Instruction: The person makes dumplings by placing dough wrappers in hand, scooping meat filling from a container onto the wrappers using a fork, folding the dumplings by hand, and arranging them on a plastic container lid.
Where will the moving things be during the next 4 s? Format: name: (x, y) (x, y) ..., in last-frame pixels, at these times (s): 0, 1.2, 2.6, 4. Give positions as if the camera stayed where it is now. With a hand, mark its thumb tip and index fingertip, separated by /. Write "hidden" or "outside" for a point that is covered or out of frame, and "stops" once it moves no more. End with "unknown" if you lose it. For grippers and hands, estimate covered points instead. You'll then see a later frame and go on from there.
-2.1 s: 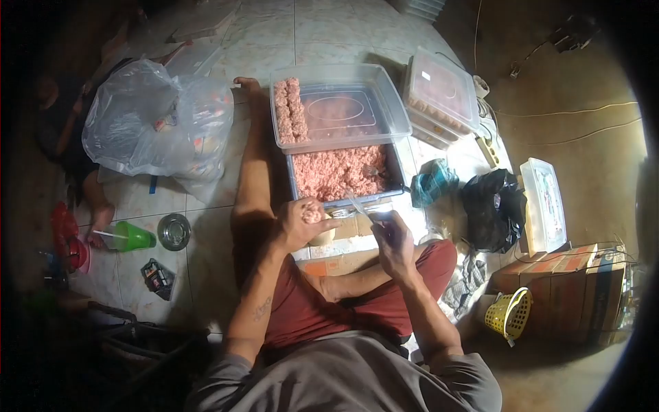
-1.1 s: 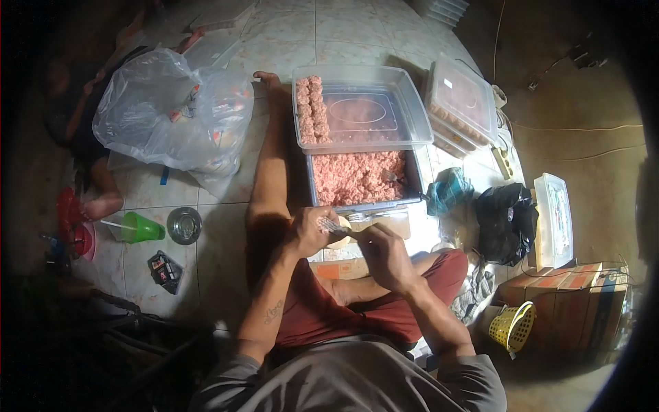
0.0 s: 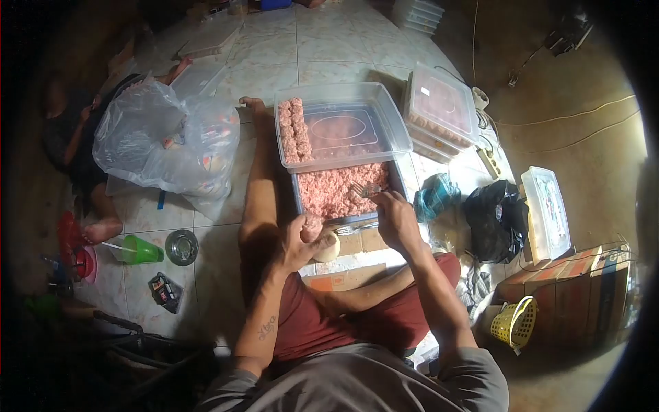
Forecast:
metal fork: (366, 192) (341, 171) (336, 207) (357, 198)
meat dumpling: (312, 225) (305, 99) stops
meat dumpling in round wrapper: hidden hidden (321, 242) (298, 241)
left hand: (330, 239)/(320, 222) (271, 193)/(275, 189) (326, 243)/(315, 233) (273, 223)/(302, 225)
right hand: (379, 206)/(375, 199) (307, 100)/(319, 79) (352, 199)/(351, 200) (374, 193)/(368, 190)

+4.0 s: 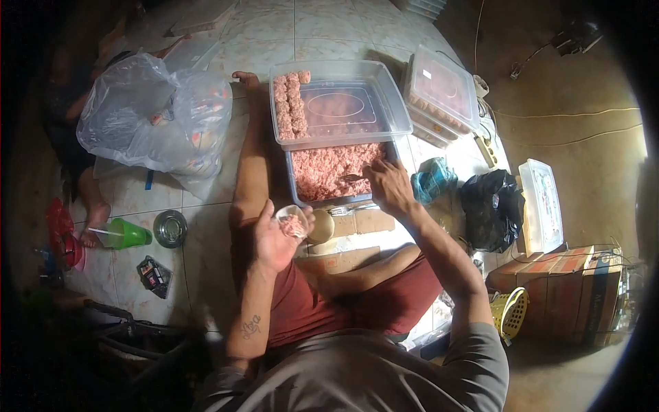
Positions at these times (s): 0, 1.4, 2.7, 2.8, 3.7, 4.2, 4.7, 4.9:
metal fork: (355, 178) (334, 214) (328, 221) (324, 221) (339, 221) (341, 226) (339, 230) (331, 247)
meat dumpling in round wrapper: (292, 222) (306, 218) (298, 220) (308, 225) (295, 207) (306, 211) (303, 216) (316, 228)
left hand: (265, 203)/(297, 205) (271, 199)/(311, 199) (268, 198)/(315, 198) (275, 200)/(322, 203) (322, 215)/(310, 204) (329, 221)/(311, 210) (327, 228)/(308, 205) (340, 242)/(328, 226)
right hand: (373, 174)/(367, 171) (354, 226)/(336, 213) (354, 233)/(338, 217) (351, 231)/(337, 218) (342, 233)/(331, 234) (346, 241)/(334, 240) (347, 247)/(336, 246) (330, 253)/(322, 247)

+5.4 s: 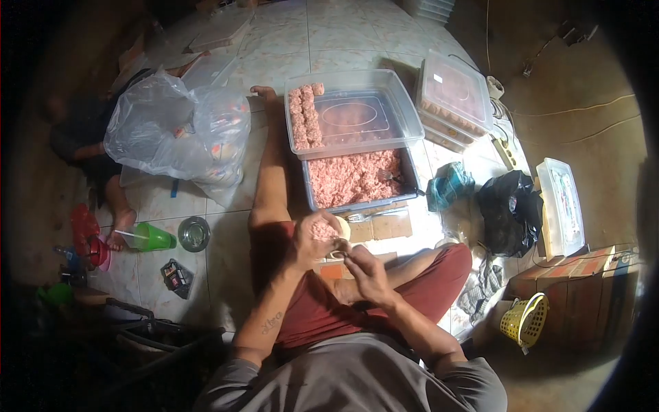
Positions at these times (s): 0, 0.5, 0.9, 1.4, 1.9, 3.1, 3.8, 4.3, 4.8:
metal fork: (339, 253) (333, 246) (330, 169) (329, 216) (325, 216) (345, 226) (377, 176) (370, 181) (370, 181)
meat dumpling in round wrapper: (323, 231) (314, 229) (277, 236) (301, 229) (307, 221) (320, 222) (317, 208) (334, 127) (328, 86)
left hand: (348, 243)/(334, 229) (341, 234)/(321, 223) (302, 234)/(290, 234) (318, 224)/(306, 221) (327, 226)/(313, 217) (336, 233)/(326, 221) (337, 217)/(324, 208) (299, 182)/(296, 166) (274, 177)/(279, 173)
right hand: (347, 259)/(341, 256) (338, 256)/(332, 249) (342, 173)/(341, 171) (344, 222)/(342, 218) (345, 227)/(341, 223) (354, 237)/(357, 239) (388, 187)/(388, 184) (329, 128)/(331, 123) (324, 88)/(339, 68)

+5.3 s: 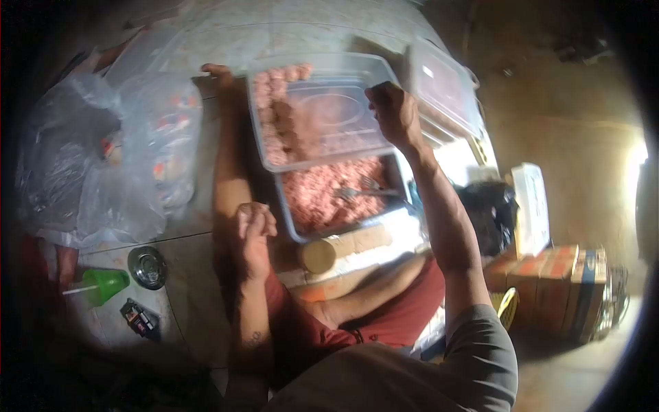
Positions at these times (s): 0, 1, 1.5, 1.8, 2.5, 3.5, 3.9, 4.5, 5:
metal fork: (357, 193) hidden hidden hidden hidden hidden (356, 193) (376, 190) (360, 198)
teal cloth: (441, 189) (472, 202) (456, 196) (427, 255) (449, 239) (478, 212) (469, 228) stops
left hand: (258, 215)/(263, 208) (395, 179)/(402, 169) (446, 238)/(434, 202) (406, 231)/(401, 162) (435, 225)/(425, 199) (407, 241)/(401, 238) (325, 274)/(327, 256) (349, 274)/(350, 267) (336, 273)/(331, 265)
right hand: (374, 93)/(373, 100) (476, 194)/(472, 190) (449, 182)/(449, 169) (422, 234)/(407, 226) (431, 224)/(424, 198) (481, 203)/(481, 193) (386, 191)/(387, 191) (394, 190)/(397, 179) (372, 200)/(375, 200)

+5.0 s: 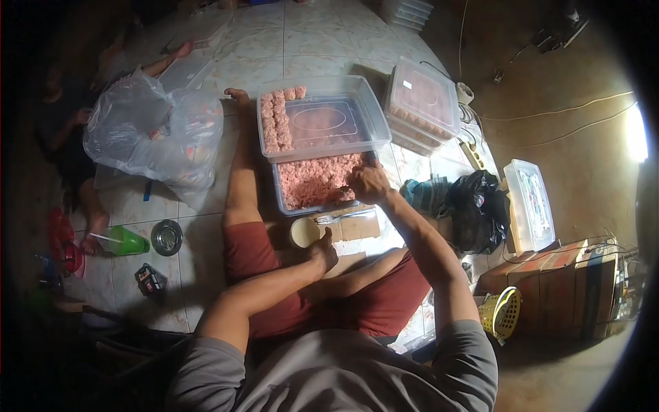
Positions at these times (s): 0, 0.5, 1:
round dough wrapper: hidden (313, 236) (302, 207)
left hand: (323, 256)/(321, 251) (324, 235)/(322, 235) (288, 194)/(302, 192)

